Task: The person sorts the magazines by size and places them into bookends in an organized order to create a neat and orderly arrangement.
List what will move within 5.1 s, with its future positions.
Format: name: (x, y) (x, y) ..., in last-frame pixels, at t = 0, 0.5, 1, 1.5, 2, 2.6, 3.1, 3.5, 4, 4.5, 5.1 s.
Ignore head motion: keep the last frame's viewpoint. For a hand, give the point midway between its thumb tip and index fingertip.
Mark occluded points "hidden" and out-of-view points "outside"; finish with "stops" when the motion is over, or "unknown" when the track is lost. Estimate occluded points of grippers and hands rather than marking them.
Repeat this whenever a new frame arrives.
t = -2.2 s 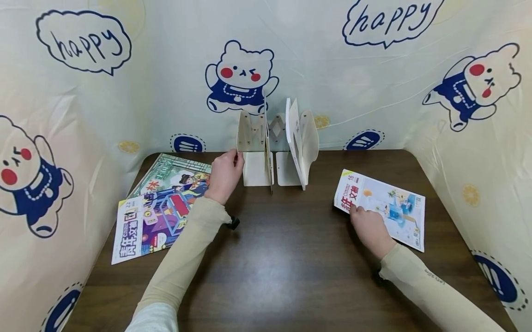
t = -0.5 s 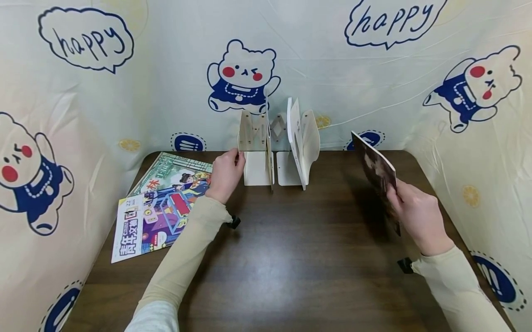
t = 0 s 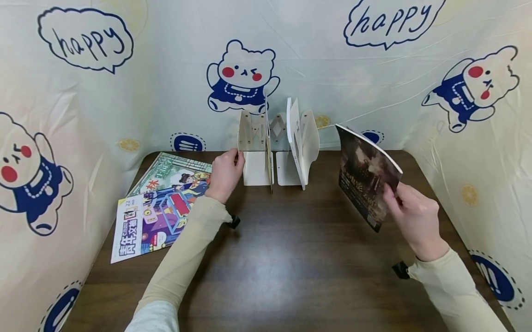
pale blue magazine with dark back cover: (366, 177) (350, 182) (332, 188) (311, 183) (300, 177) (287, 162) (277, 146) (273, 139) stops
right hand: (385, 193) (375, 207) (361, 214) (328, 199) (315, 190) (293, 170) (279, 156) (273, 153) (270, 151) (267, 148) (267, 148)

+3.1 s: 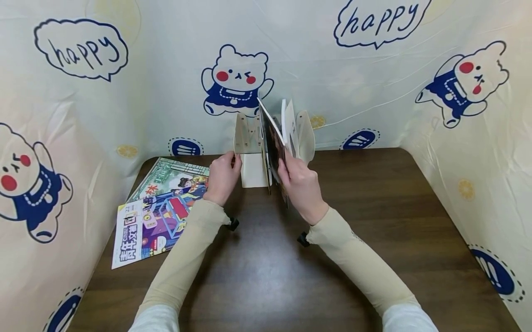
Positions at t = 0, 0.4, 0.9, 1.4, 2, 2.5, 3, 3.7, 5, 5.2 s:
pale blue magazine with dark back cover: (273, 148) (268, 140) stops
left hand: (231, 157) (231, 157) (231, 158) (231, 159) (231, 158) (231, 158) (231, 158) (231, 158) (231, 165) (232, 171)
right hand: (274, 156) (268, 154) (265, 152) (262, 149) (262, 149) (261, 149) (260, 153) (265, 163) (299, 182) (300, 184)

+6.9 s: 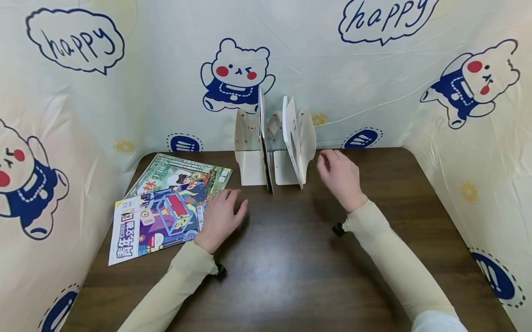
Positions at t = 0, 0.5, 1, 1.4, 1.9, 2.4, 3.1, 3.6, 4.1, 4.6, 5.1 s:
left hand: (235, 197) (235, 200) (228, 201) (207, 195) (157, 201) (117, 223) (109, 251) (109, 253) (109, 254) (105, 247) (96, 229)

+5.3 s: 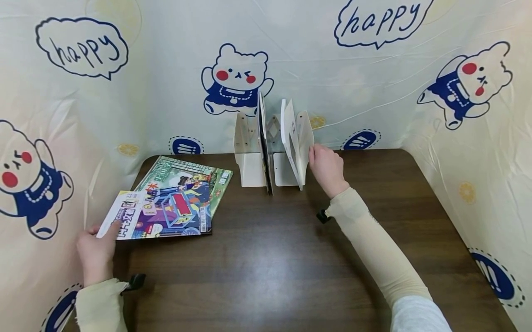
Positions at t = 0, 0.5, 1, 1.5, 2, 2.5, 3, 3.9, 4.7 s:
purple and white illustrated magazine: (159, 214) (165, 204) (167, 204) (166, 204) (163, 196) (166, 188) (176, 189) (218, 206) (260, 185)
left hand: (102, 226) (104, 217) (123, 214) (120, 208) (118, 192) (127, 181) (143, 182) (194, 194) (240, 169)

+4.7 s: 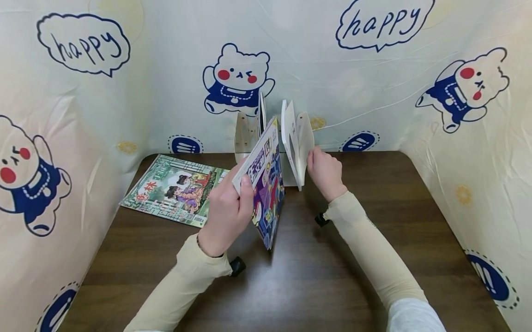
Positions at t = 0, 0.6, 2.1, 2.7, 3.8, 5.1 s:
purple and white illustrated magazine: (263, 184) (267, 166) (263, 133) (263, 134) (261, 134) (263, 141)
left hand: (242, 168) (250, 150) (258, 141) (259, 140) (257, 145) (253, 153)

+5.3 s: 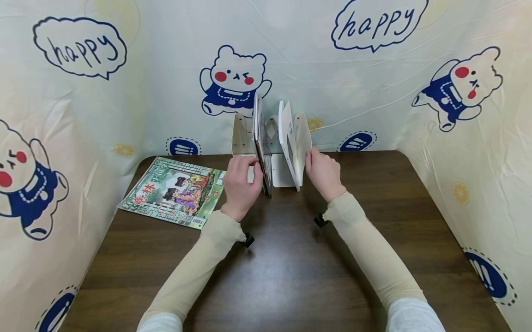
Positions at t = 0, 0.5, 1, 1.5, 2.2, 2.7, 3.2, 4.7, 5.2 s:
left hand: (249, 161) (238, 177) (214, 186) (184, 191) (133, 201) (117, 208) (116, 208) (115, 184) (108, 172)

